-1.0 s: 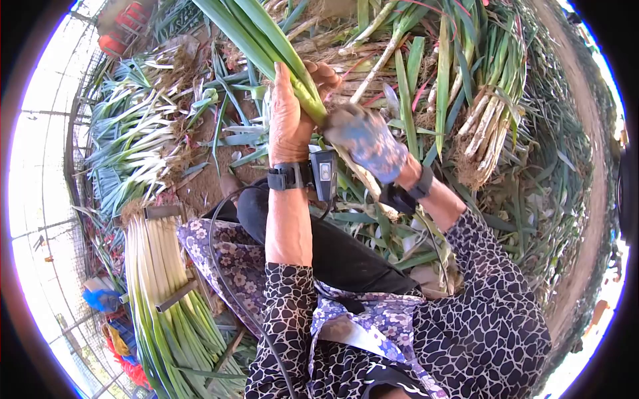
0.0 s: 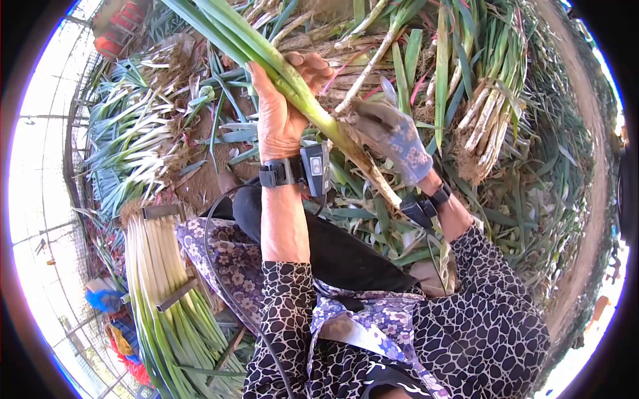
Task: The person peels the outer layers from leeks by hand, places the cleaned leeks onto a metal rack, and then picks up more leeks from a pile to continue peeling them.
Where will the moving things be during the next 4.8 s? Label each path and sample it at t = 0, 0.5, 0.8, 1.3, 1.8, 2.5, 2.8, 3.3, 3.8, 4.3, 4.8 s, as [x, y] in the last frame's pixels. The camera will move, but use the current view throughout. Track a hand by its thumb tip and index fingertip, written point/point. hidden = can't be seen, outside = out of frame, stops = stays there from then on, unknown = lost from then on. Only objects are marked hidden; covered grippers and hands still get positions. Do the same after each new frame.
leek with long green leaves: [303, 97] [307, 96] [300, 93] [319, 76] [289, 97] [280, 82] [287, 78] [291, 93] [309, 89] [294, 120] [282, 102]
left hand: [245, 66]/[298, 63] [258, 66]/[313, 68] [245, 63]/[292, 59] [358, 83]/[355, 85] [230, 72]/[258, 69] [246, 74]/[286, 74] [271, 77]/[279, 72] [240, 69]/[281, 73] [333, 82]/[329, 88] [230, 67]/[255, 67] [271, 73]/[283, 81]
right hand: [362, 127]/[357, 108] [344, 134]/[334, 124] [365, 162]/[365, 145] [383, 150]/[392, 131] [384, 192]/[396, 173] [376, 182]/[381, 165] [380, 174]/[387, 156] [373, 189]/[378, 167] [360, 174]/[368, 155] [378, 201]/[372, 190] [351, 174]/[360, 148]

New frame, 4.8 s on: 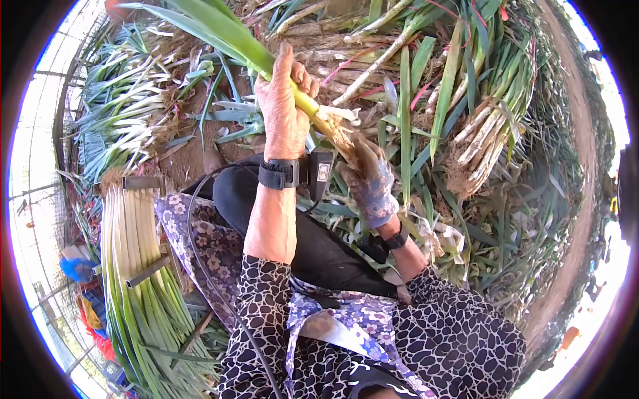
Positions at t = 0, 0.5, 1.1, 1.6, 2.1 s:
leek with long green leaves: [285, 84] [292, 78] [277, 73] [289, 57] [290, 65]
left hand: [278, 52]/[289, 62] [291, 46]/[304, 66] [225, 57]/[284, 48] [265, 45]/[278, 39] [271, 66]/[283, 60]
right hand: [343, 169]/[356, 144] [354, 169]/[343, 164] [368, 167]/[368, 142] [355, 150]/[362, 132] [362, 149]/[365, 131]

